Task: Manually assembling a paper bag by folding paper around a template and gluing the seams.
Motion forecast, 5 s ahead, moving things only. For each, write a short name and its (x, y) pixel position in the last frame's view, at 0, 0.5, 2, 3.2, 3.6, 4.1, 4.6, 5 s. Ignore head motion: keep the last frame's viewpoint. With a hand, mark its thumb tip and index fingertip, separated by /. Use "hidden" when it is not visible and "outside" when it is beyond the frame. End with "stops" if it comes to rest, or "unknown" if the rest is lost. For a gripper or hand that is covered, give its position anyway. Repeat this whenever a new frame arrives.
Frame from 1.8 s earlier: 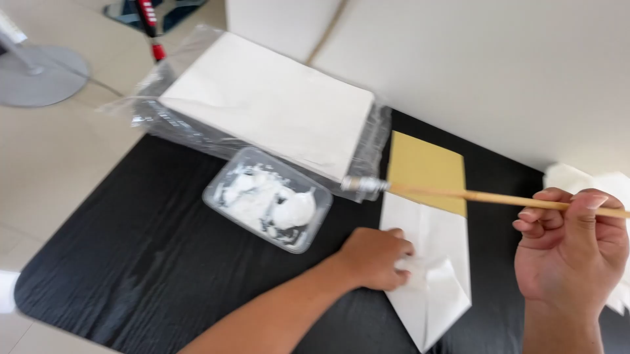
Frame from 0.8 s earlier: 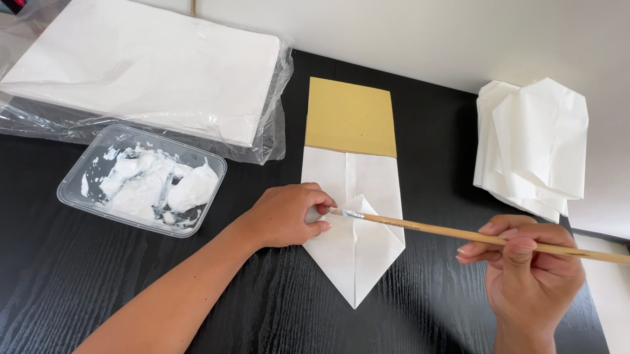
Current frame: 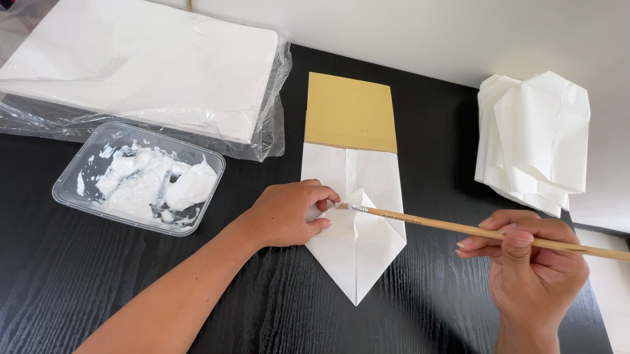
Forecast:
wooden glue brush: (487, 233) (491, 237) (502, 244) (499, 218) (496, 221) (516, 225) (500, 226) (506, 223)
left hand: (327, 224)/(337, 205) (328, 224)/(342, 200) (327, 224)/(346, 197) (360, 218)/(330, 202) stops
right hand: (517, 228)/(503, 233) (515, 234)/(502, 237) (524, 246)/(509, 240) (541, 214)/(522, 217) (531, 214)/(515, 218) (568, 220)/(540, 228) (544, 220)/(522, 225) (552, 213)/(532, 223)

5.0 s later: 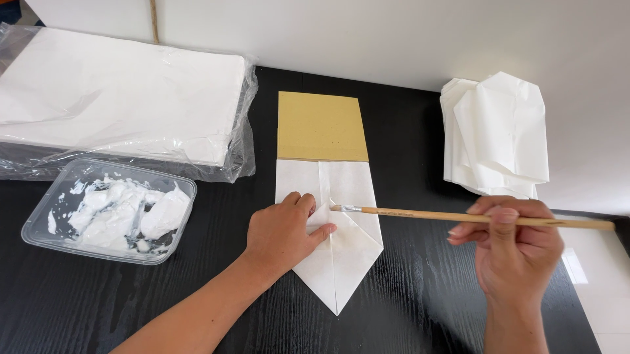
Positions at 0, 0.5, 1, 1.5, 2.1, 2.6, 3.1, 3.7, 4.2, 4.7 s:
wooden glue brush: (468, 217) (474, 215) (482, 218) (487, 221) (479, 218) (502, 220) (429, 153) (225, 155) (223, 162) (223, 162)
left hand: (334, 226)/(309, 216) (334, 227)/(312, 211) (333, 227)/(312, 211) (333, 227)/(312, 211) (333, 226)/(311, 212) (332, 226)/(310, 212) (339, 237)/(316, 220) (338, 237)/(314, 221) (330, 233)/(315, 212) (303, 229)/(309, 216)
right hand: (506, 204)/(491, 215) (514, 199)/(496, 210) (514, 204)/(499, 212) (518, 208)/(502, 215) (503, 203)/(486, 212) (559, 207)/(538, 219) (502, 151)/(500, 161) (239, 118)/(247, 123) (352, 136)/(345, 137) (364, 226)/(356, 215)

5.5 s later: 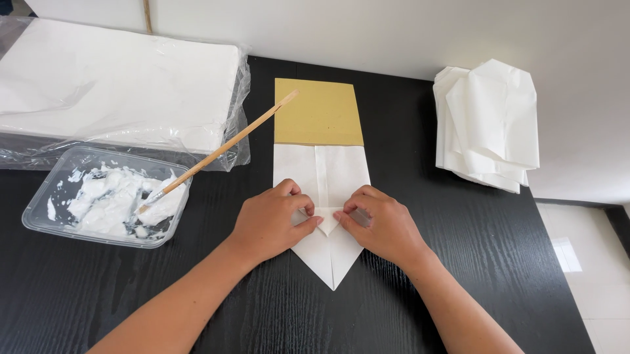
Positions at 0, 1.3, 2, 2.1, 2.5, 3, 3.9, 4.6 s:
left hand: (313, 220)/(308, 219) (313, 215)/(309, 218) (292, 238)/(314, 217) (299, 254)/(312, 226) (284, 267)/(297, 247) (285, 261)/(289, 270) (284, 249)/(286, 251) (299, 274)/(300, 260)
right hand: (342, 218)/(344, 217) (347, 206)/(347, 215) (373, 234)/(350, 218) (370, 232)/(350, 213) (380, 230)/(356, 217) (380, 249)/(355, 234) (335, 291)/(340, 282) (331, 291)/(339, 286)

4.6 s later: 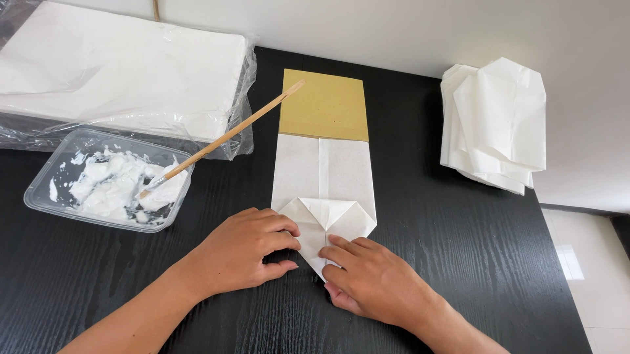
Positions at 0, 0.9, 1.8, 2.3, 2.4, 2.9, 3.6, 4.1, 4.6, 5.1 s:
folded white paper bag: (324, 198) (324, 198) (322, 201) (317, 221) (315, 228) (313, 246) (310, 245) (312, 246) (315, 244) (319, 245)
left hand: (296, 265)/(297, 252) (305, 276)/(314, 237) (317, 298)/(321, 217) (306, 339)/(318, 237) (302, 353)/(315, 243) (299, 315)/(308, 264) (284, 298)/(301, 250) (300, 332)/(314, 252) (294, 338)/(328, 245) (295, 325)/(325, 242)
right hand: (327, 284)/(336, 279) (363, 253)/(354, 240) (343, 268)/(324, 228) (310, 339)/(320, 244) (312, 352)/(320, 258) outside/(307, 333) outside/(296, 342) (336, 325)/(332, 303) (330, 324)/(321, 318) (324, 325)/(319, 320)

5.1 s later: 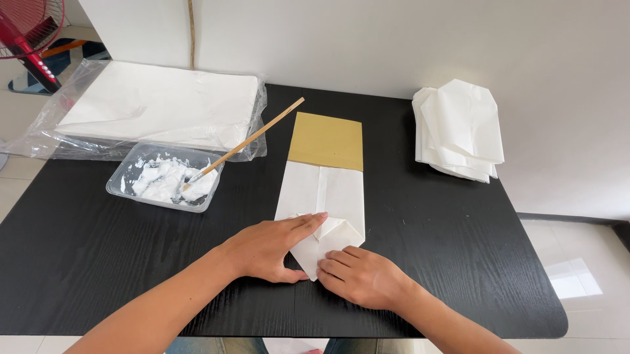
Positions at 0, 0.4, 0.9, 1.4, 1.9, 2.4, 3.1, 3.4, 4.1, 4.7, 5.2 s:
folded white paper bag: (320, 214) (321, 213) (319, 211) (320, 208) (321, 199) (321, 194) stops
left hand: (304, 278)/(325, 213) (309, 278)/(325, 217) (308, 256)/(321, 224) (306, 248)/(313, 216) (304, 234)/(306, 202) (303, 230)/(309, 185) (320, 228)/(311, 189) (316, 222)/(311, 187) (307, 216)/(304, 182) (305, 227)/(309, 190) (311, 237)/(312, 192)
right hand: (327, 274)/(323, 272) (330, 263)/(330, 266) (323, 265)/(330, 250) (335, 254)/(338, 257) (335, 240)/(341, 238) (325, 222)/(339, 230) (323, 212)/(346, 226) (324, 208)/(347, 228) (336, 230)/(339, 226) (333, 226)/(335, 224) (326, 237)/(336, 225)

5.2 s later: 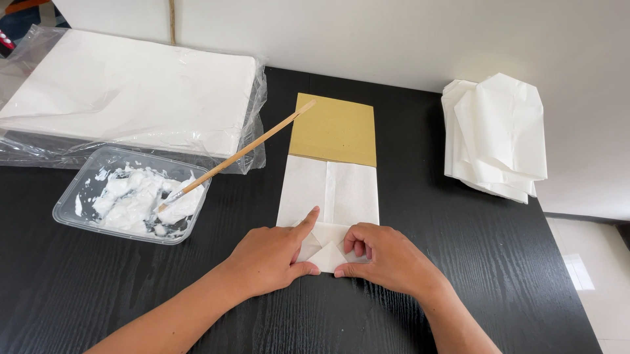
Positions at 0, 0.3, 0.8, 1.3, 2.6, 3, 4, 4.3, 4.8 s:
wooden glue brush: (237, 155) (237, 155) (237, 155) (237, 155) (229, 168) (217, 189) (206, 206) (242, 154) (429, 136)
folded white paper bag: (329, 215) (328, 214) (328, 213) (327, 218) (335, 207) (339, 206) (326, 206) (302, 220) (325, 219)
left hand: (318, 270)/(320, 211) (313, 265)/(317, 209) (310, 277)/(320, 219) (307, 249)/(317, 218) (310, 255)/(295, 267) (315, 266)/(299, 263) (306, 301)/(314, 219) (305, 309)/(321, 214) (316, 293)/(319, 216)
right hand: (336, 275)/(349, 259) (323, 269)/(352, 258) (345, 276)/(351, 267) (358, 288)/(347, 285) (230, 169)/(221, 169) (210, 194)/(199, 193) (189, 214)/(187, 205) (258, 130)/(252, 148) (473, 112)/(463, 127)

